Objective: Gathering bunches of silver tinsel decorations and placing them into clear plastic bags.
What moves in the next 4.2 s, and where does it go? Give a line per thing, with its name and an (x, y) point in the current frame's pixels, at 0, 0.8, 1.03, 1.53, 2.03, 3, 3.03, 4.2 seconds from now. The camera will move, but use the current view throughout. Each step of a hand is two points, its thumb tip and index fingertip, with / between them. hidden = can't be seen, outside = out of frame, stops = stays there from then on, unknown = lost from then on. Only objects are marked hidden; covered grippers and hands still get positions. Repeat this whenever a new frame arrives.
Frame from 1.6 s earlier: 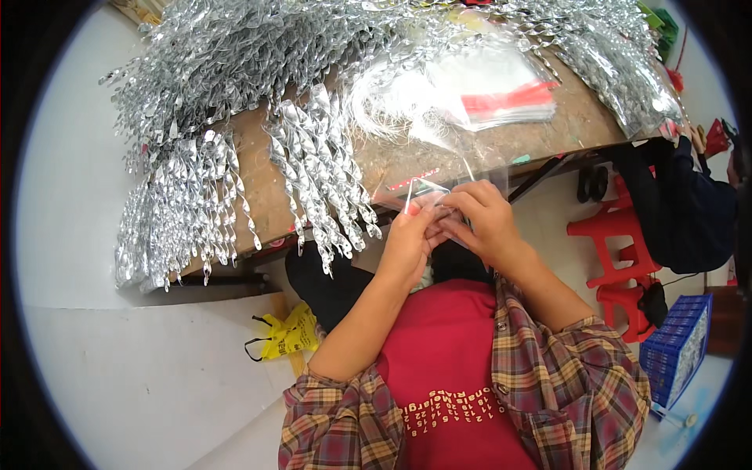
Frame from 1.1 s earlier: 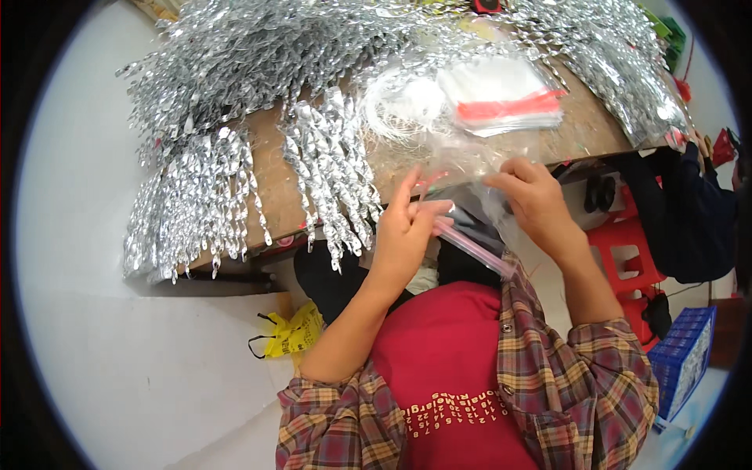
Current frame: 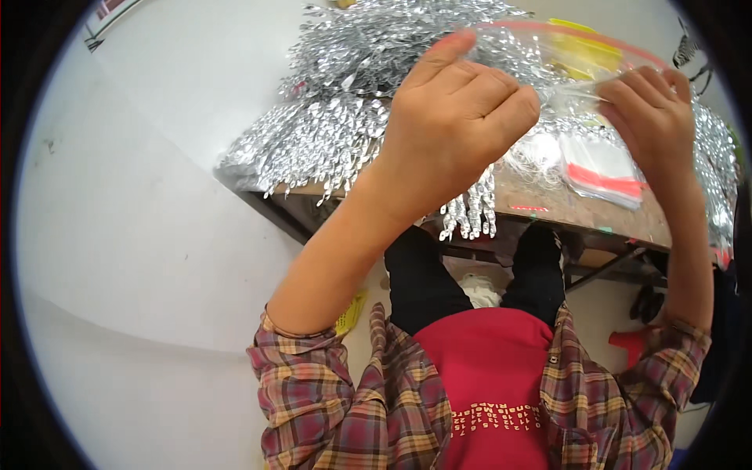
clear plastic bag: (564, 94) (556, 253) (517, 290) (478, 281) (453, 270) (461, 243) (461, 243) (468, 245)
pink adhesive backing strip: (570, 33) (554, 123) hidden hidden hidden hidden hidden hidden
left hand: (506, 102)/(529, 100) (466, 167)/(450, 166) (454, 258)/(446, 255) (435, 264)/(434, 256) (409, 247)/(408, 245) (425, 207)/(426, 204) (424, 210)/(426, 207) (430, 202)/(434, 201)
right hand: (607, 104)/(617, 95) (677, 153)/(673, 154) (558, 228)/(558, 230) (508, 257)/(509, 255) (497, 253)/(495, 252) (517, 214)/(511, 218) (517, 219)/(511, 223) (518, 204)/(515, 209)

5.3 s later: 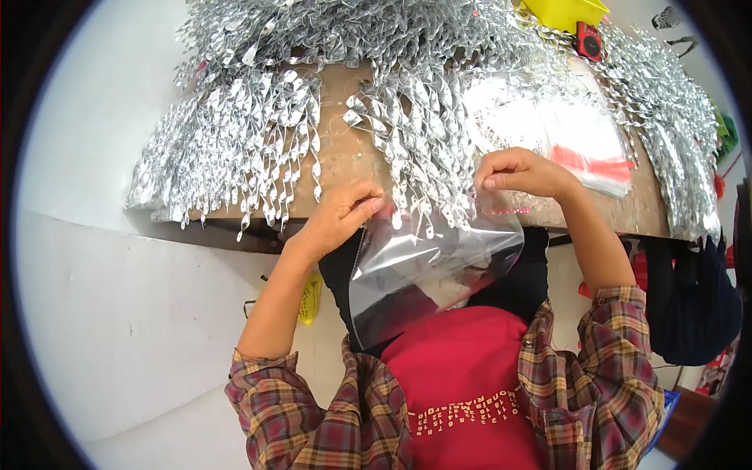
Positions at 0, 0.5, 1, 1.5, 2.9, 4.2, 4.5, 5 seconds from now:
clear plastic bag: (432, 261) (432, 250) (426, 212) (444, 197) (419, 191) (428, 191) (422, 69) (376, 47)
bunch of silver tinsel spirals: (423, 143) (423, 143) (423, 143) (423, 143) (410, 139) (395, 80) (414, 21) (370, 34)
left hand: (379, 203)/(380, 207) (372, 186)/(373, 184) (371, 155)/(374, 152) (372, 175)/(375, 174) (363, 102)/(361, 113) (379, 124)/(325, 77) (392, 80)/(333, 21) (324, 82)/(317, 78)
right hand: (487, 188)/(480, 192) (480, 170)/(474, 175) (465, 144)/(460, 145) (469, 117)/(462, 125) (460, 136)/(472, 100) (463, 136)/(489, 53) (478, 68)/(474, 38) (430, 39)/(420, 12)

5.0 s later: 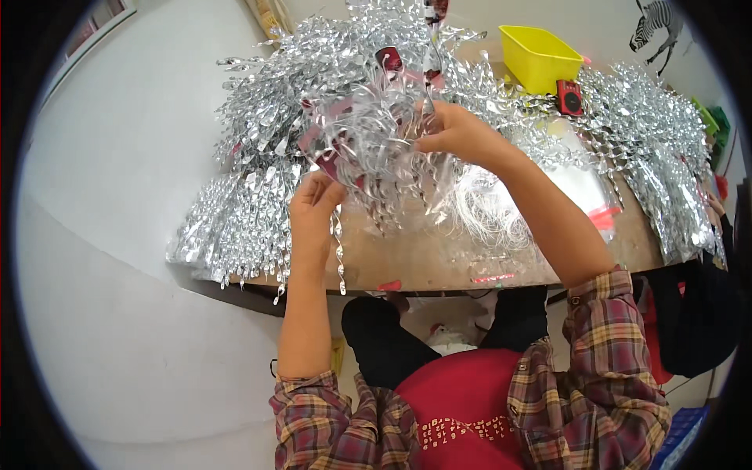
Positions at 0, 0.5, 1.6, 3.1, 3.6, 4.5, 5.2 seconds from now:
clear plastic bag: (382, 159) (374, 146) (397, 139) (395, 146) (398, 141) (398, 202) (400, 244)
bunch of silver tinsel spirals: (378, 141) (375, 146) (398, 152) (398, 158) (399, 156) (375, 191) (390, 237)
pink adhesive backing strip: hidden (350, 81) (386, 57) (373, 53) (364, 58) (487, 227) (477, 274)
left hand: (346, 187)/(341, 183) (315, 159)/(320, 154) (323, 138)/(334, 136) (331, 123)/(341, 123) (320, 129)/(331, 128) (473, 171)/(479, 163) (429, 307)/(428, 304)
right hand: (421, 149)/(414, 123) (439, 111)/(436, 111) (473, 104)/(474, 106) outside (460, 81)/(453, 80) (440, 275)/(437, 277) (448, 311)/(446, 305)

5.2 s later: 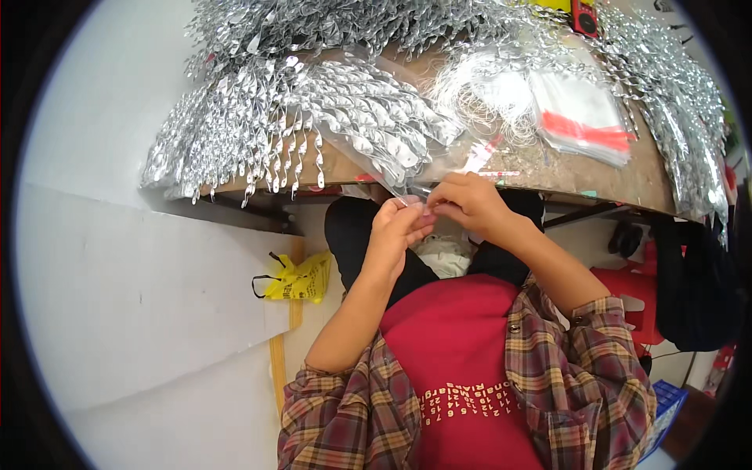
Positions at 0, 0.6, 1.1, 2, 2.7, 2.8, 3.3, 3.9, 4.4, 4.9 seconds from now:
clear plastic bag: (382, 127) (380, 127) (391, 135) (379, 122) (397, 127) (398, 132) (393, 130) (391, 129) (389, 127) (385, 122)
bunch of silver tinsel spirals: (370, 117) (373, 119) (383, 124) (371, 117) (394, 121) (395, 126) (390, 120) (391, 126) (389, 127) (385, 118)
pink adhesive backing strip: (476, 162) (476, 164) hidden hidden hidden hidden hidden (544, 181) stops
left hand: (417, 203)/(416, 201) (412, 208)/(405, 193) (388, 222)/(380, 199) (382, 216)/(397, 191) (385, 214)/(405, 194) (387, 213)/(409, 197) (378, 218)/(400, 204) (367, 205)/(375, 193) (347, 199)/(338, 191) (401, 213)/(387, 178)
right hand: (439, 208)/(437, 201) (437, 220)/(439, 215) (649, 280)/(649, 280) (487, 198)/(469, 161) (489, 199)/(476, 188) (486, 200)/(469, 186) (476, 192)/(454, 180) (467, 175)/(458, 172) (457, 151)/(461, 115) (419, 212)/(408, 168)

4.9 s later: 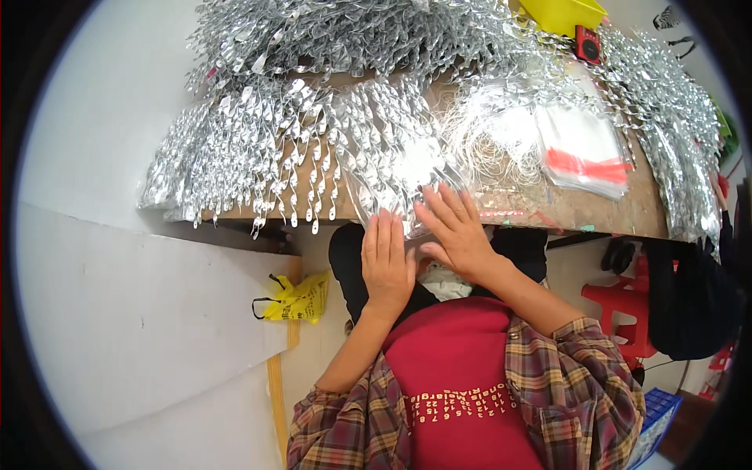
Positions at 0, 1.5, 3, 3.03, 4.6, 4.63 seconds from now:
clear plastic bag: (394, 159) (405, 190) (168, 164) (167, 162) (161, 152) (161, 152)
bunch of silver tinsel spirals: (394, 155) (405, 190) (168, 164) (167, 162) (161, 152) (161, 152)
left hand: (408, 248)/(396, 218) (392, 236)/(388, 222) (167, 164)/(146, 166) (165, 163)/(143, 163) (365, 182)/(347, 153) (367, 185)/(349, 156)
right hand: (425, 248)/(417, 207) (464, 248)/(451, 235) (474, 208)/(466, 198) (474, 208)/(466, 198) (451, 150)/(441, 130) (454, 149)/(445, 129)

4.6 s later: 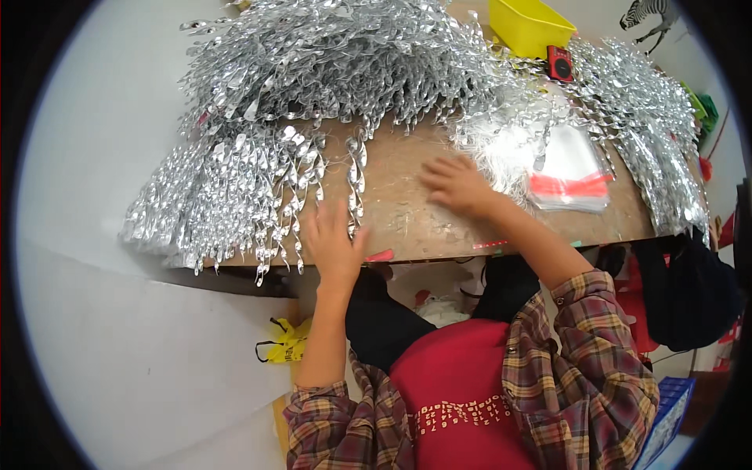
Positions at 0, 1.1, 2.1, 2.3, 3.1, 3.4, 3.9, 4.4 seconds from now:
pair of silver tinsel spirals: (356, 179) (372, 207) (413, 174) (431, 181) (431, 181) (431, 181) (431, 181) (422, 181)
pair of silver tinsel spirals: (309, 186) (303, 190) (347, 196) (382, 198) (376, 202) (384, 200) (386, 211) (398, 199)
left hand: (362, 229)/(343, 203) (314, 204)/(308, 198) (349, 203)/(343, 199) (374, 210)/(368, 204) (337, 234)/(337, 225) (370, 247)/(366, 229) (400, 233)/(400, 223) (380, 230)/(366, 213)
right hand: (440, 187)/(431, 168) (378, 206)/(376, 178) (414, 181)/(414, 156) (389, 206)/(385, 191) (397, 164)/(379, 177) (394, 144)/(386, 159) (450, 191)/(448, 176) (417, 223)/(414, 195)

